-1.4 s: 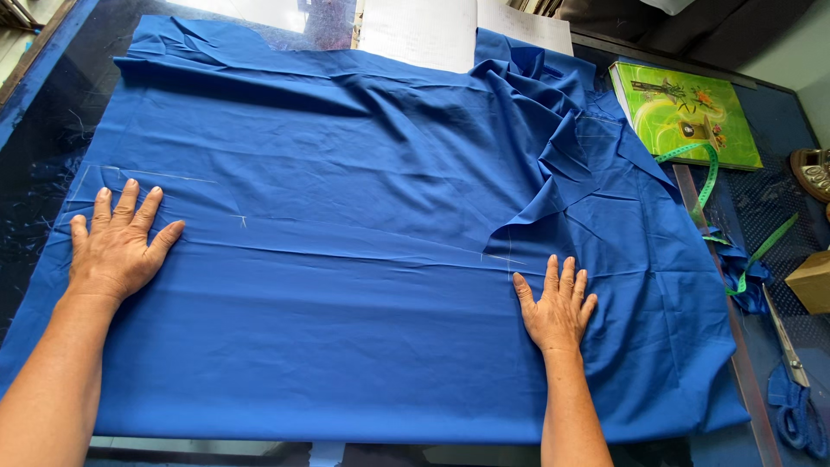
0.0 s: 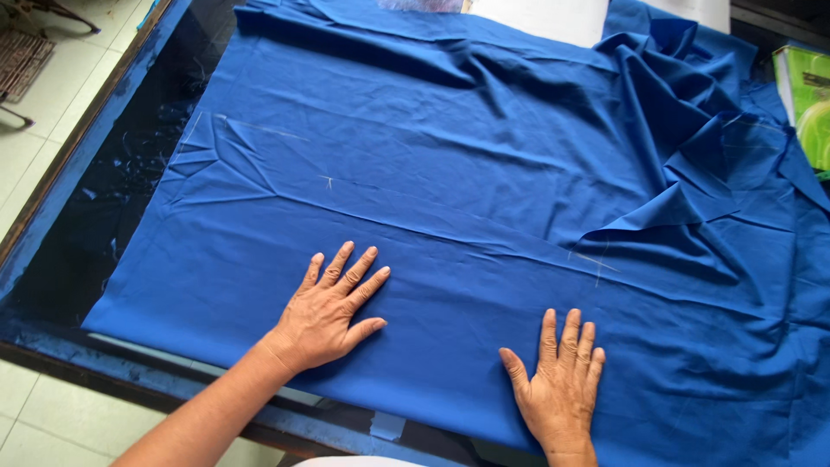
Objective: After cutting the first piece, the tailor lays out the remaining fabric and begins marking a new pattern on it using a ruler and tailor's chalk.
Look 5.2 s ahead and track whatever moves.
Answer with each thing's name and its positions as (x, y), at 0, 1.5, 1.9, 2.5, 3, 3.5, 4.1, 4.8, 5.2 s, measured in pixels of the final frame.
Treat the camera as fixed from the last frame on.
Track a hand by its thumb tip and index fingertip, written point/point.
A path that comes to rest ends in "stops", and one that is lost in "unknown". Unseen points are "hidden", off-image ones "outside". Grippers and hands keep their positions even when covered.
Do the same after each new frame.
large blue fabric sheet: (467, 214) (479, 194) (469, 194) stops
cut blue fabric pattern piece: (681, 29) (681, 29) (681, 29) (681, 29) (703, 48) (571, 288) (495, 313) stops
left hand: (384, 330)/(389, 274) (448, 276)/(431, 223) (439, 269)/(434, 219) (429, 273)/(420, 225) (434, 281)/(430, 225) (439, 272)/(431, 227) (315, 212)/(300, 175) (277, 237)/(263, 191) (254, 266)/(235, 220)
right hand: (505, 363)/(553, 319) (829, 290)/outside (746, 154)/(772, 92) (680, 183)/(674, 196) (760, 71)/(743, 61) (681, 253)/(663, 233) (643, 245)/(630, 232) (709, 332)/(739, 328) (644, 377)/(699, 357)

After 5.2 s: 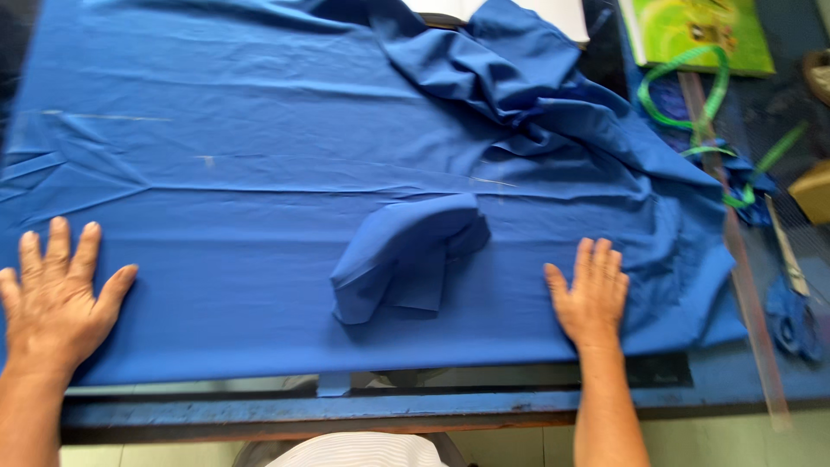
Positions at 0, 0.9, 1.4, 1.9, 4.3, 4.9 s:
cut blue fabric pattern piece: (405, 253) (405, 256) (310, 228) (316, 210) (303, 267) (268, 307)
left hand: (131, 277)/(91, 233) (392, 304)/(367, 254) (241, 254)/(223, 234) (276, 250)/(241, 211) outside outside
right hand: (550, 278)/(589, 248) (461, 286)/(458, 282) (441, 285)/(435, 273) (352, 234)/(374, 215) (493, 272)/(508, 258) unknown

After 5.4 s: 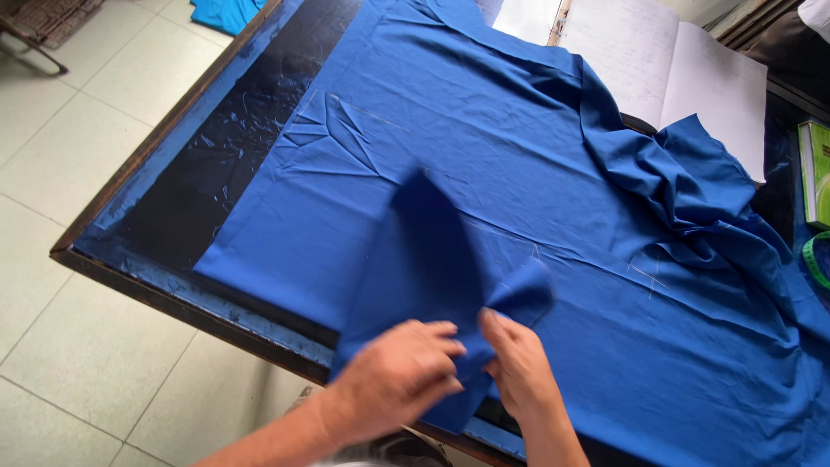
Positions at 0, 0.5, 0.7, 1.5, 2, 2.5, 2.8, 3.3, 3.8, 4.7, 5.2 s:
large blue fabric sheet: (532, 208) (532, 208) (532, 208) (555, 236) (538, 249) (528, 258) (531, 259) (544, 245) (539, 259) (535, 246) (538, 250)
cut blue fabric pattern piece: (428, 285) (598, 106) (578, 162) stops
left hand: (446, 374)/(443, 369) (286, 329)/(299, 306) (265, 319)/(286, 297) (248, 288)/(259, 276) (233, 301)/(244, 296) unknown
right hand: (489, 319)/(470, 324) (688, 87)/(696, 109) (616, 283)/(629, 265) outside outside outside/(746, 447) (686, 337)/(698, 315) (660, 325)/(696, 305) (660, 416)/(712, 424) (666, 313)/(708, 314) (640, 389)/(694, 382)

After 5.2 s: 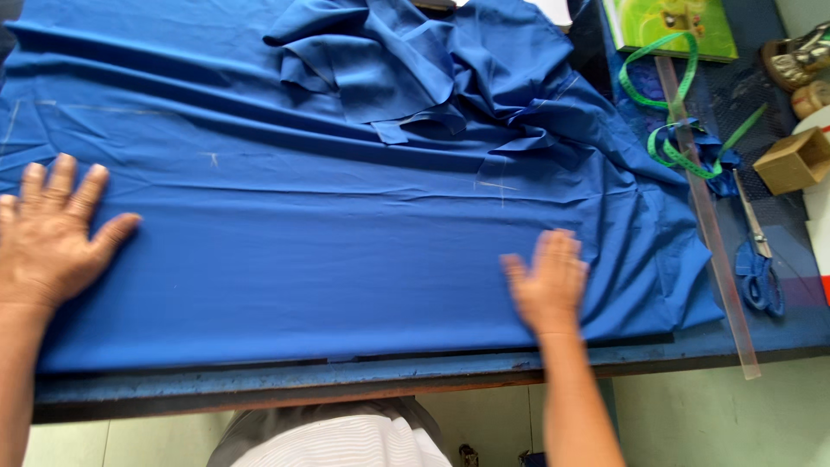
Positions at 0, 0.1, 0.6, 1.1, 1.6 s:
left hand: (137, 231)/(107, 174) (102, 234)/(57, 179) (122, 312)/(89, 253) (167, 218)/(145, 169) (65, 130)/(8, 105)
right hand: (503, 266)/(547, 238) (566, 264)/(614, 254) (537, 287)/(582, 261) (482, 248)/(519, 208) (502, 212)/(534, 196)

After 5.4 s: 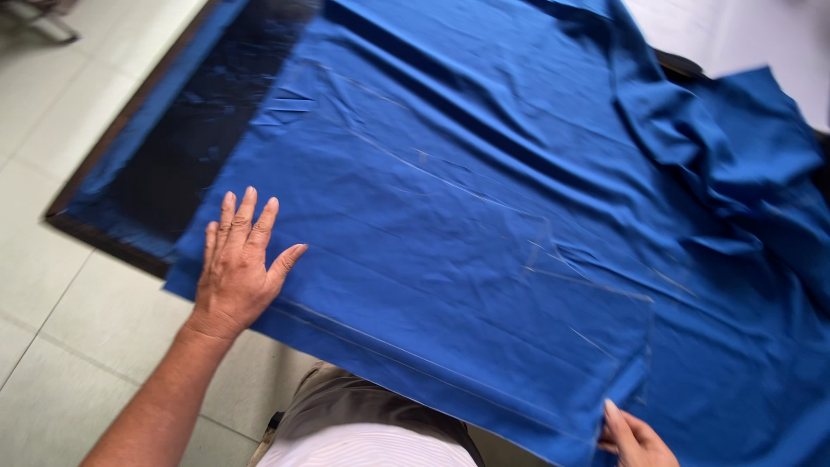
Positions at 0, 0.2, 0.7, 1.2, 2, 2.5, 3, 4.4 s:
cut blue fabric pattern piece: (421, 285) (423, 281) (424, 286) (437, 287) (413, 270) (431, 272) stops
left hand: (303, 259)/(274, 207) (335, 252)/(319, 199) (381, 244)/(378, 224) (390, 180)/(385, 153) (323, 296)/(311, 236) (353, 310)/(340, 246) (344, 304)/(334, 243) (390, 291)/(386, 238)
right hand: (609, 409)/(605, 418) (594, 426)/(585, 444) (653, 387)/(674, 392) (623, 348)/(639, 376) (651, 416)/(644, 423) (582, 456)/(591, 466) (581, 460)/(606, 466) (627, 396)/(640, 416)

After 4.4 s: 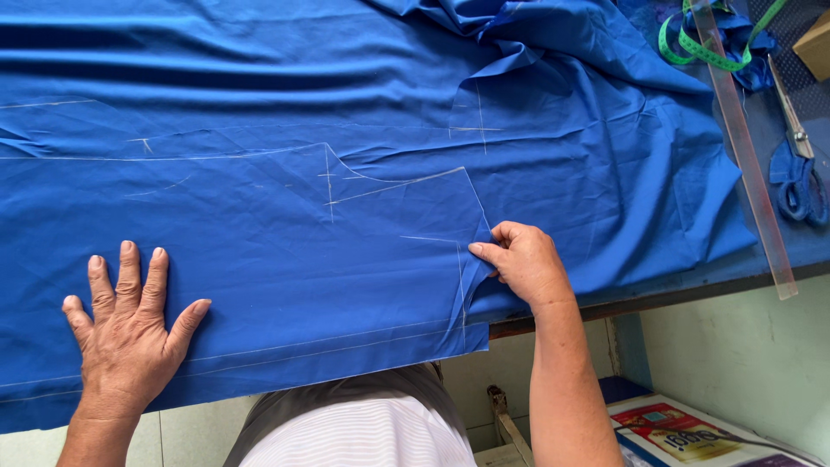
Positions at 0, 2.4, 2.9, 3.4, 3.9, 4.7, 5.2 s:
cut blue fabric pattern piece: (227, 266) (227, 280) (227, 280) (227, 280) (227, 280) (252, 298) (228, 288)
left hand: (204, 310)/(160, 257) (100, 365)/(8, 313) (197, 445)/(169, 390) (252, 433)/(235, 383) (282, 353)/(271, 325) (196, 280)/(178, 265) (128, 216)/(90, 208)
right hand: (472, 253)/(488, 263) (343, 310)/(375, 235) (344, 379)/(349, 310) (391, 391)/(395, 331) (495, 316)/(515, 275) (464, 238)/(478, 239) (463, 230)/(476, 245)

